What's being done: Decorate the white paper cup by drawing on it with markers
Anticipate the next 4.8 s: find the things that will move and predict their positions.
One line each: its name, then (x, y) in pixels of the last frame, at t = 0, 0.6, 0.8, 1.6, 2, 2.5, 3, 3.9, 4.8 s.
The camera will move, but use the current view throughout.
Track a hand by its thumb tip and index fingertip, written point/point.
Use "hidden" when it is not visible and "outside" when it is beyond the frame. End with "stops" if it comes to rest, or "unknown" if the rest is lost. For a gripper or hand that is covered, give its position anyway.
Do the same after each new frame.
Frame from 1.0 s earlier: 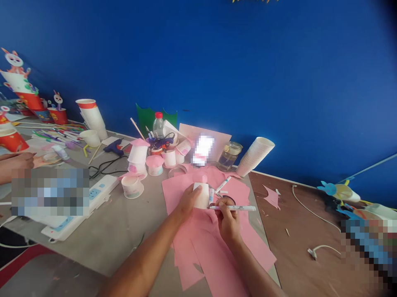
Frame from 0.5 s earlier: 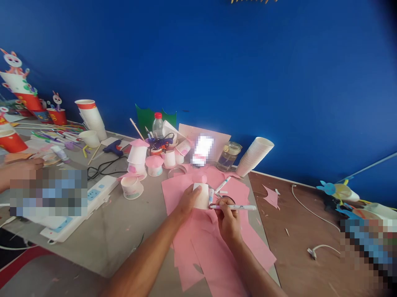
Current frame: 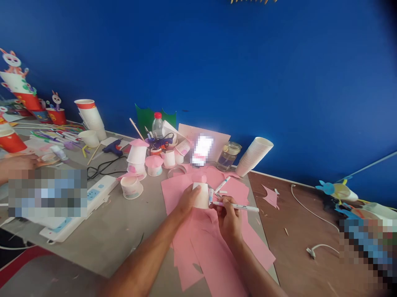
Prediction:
white marker pen: (236, 206) (232, 208) (237, 208) (226, 216) (220, 217) (213, 217) (218, 214) (226, 210) (222, 210)
left hand: (203, 185)/(207, 188) (203, 185)/(207, 188) (203, 185)/(207, 188) (199, 183)/(204, 188) (197, 182)/(204, 187) (188, 177)/(203, 186) (191, 179)/(204, 180) (199, 185)/(205, 187) unknown
right hand: (223, 198)/(222, 204) (218, 200)/(217, 208) (224, 197)/(223, 205) (220, 201)/(219, 195) (213, 204)/(215, 196) (207, 206)/(208, 196) unknown

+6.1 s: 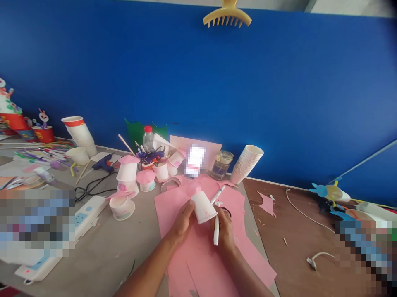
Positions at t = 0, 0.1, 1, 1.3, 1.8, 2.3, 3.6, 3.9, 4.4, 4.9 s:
white paper cup: (203, 207) (203, 208) (196, 206) stops

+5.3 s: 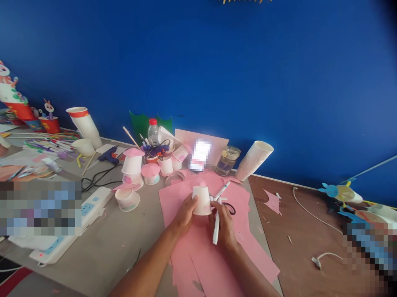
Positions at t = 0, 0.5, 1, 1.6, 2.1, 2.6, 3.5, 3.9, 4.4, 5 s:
white marker pen: (216, 225) (217, 224) (217, 224) (218, 223) (228, 224) (233, 230) (229, 228) stops
right hand: (213, 211)/(209, 203) (215, 210)/(210, 202) (216, 210)/(211, 202) (216, 210)/(211, 202) (222, 211)/(220, 202) (221, 216)/(213, 215) stops

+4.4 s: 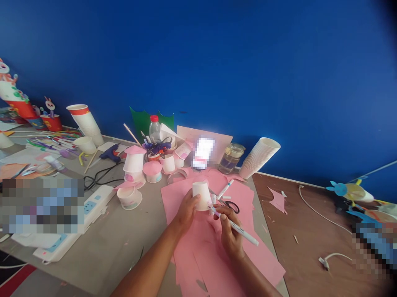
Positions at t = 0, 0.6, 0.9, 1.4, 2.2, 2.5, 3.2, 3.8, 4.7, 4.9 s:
white marker pen: (235, 226) (235, 226) (234, 225) (232, 225) (232, 225) (232, 225) (231, 229) (229, 237) (231, 234) (233, 232)
right hand: (222, 214)/(215, 212) (223, 214)/(215, 214) (222, 213)/(215, 212) (221, 213)/(214, 210) (221, 213)/(214, 210) (221, 214)/(214, 211) (222, 213)/(221, 206) (218, 219)/(215, 211) (220, 219)/(214, 215) (220, 217)/(215, 216)

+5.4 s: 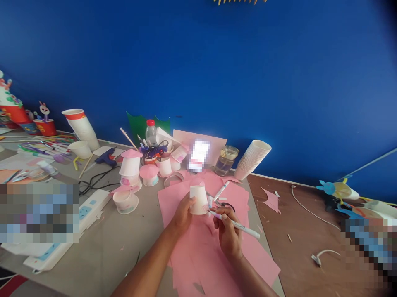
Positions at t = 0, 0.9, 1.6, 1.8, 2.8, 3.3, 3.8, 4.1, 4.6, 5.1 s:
white marker pen: (234, 224) (234, 220) (234, 219) (235, 218) (221, 235) (218, 232) (219, 227) (220, 226) (221, 225) (222, 223)
left hand: (198, 196)/(203, 196) (199, 198)/(204, 193) (198, 198)/(203, 194) (197, 197)/(203, 193) (197, 196)/(203, 194) (196, 198)/(203, 190) (198, 203)/(204, 189) (200, 205)/(205, 189) (205, 211)/(208, 190) (206, 209)/(208, 191)
right hand: (223, 213)/(217, 216) (222, 211)/(218, 218) (221, 211)/(219, 217) (222, 210)/(220, 216) (215, 220)/(217, 209) (211, 217)/(213, 203) (212, 214)/(213, 200) (213, 213)/(214, 200) (214, 211)/(216, 199) (215, 210)/(216, 199)

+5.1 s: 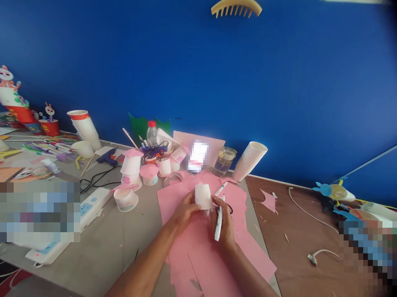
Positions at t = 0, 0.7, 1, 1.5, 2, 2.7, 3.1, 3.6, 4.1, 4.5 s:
left hand: (204, 207)/(206, 190) (204, 206)/(206, 189) (202, 205)/(206, 189) (201, 205)/(205, 187) (199, 201)/(204, 187) (193, 191)/(204, 188) (192, 191)/(203, 188) (193, 192)/(200, 186) (194, 192)/(199, 185) (197, 195)/(202, 188)

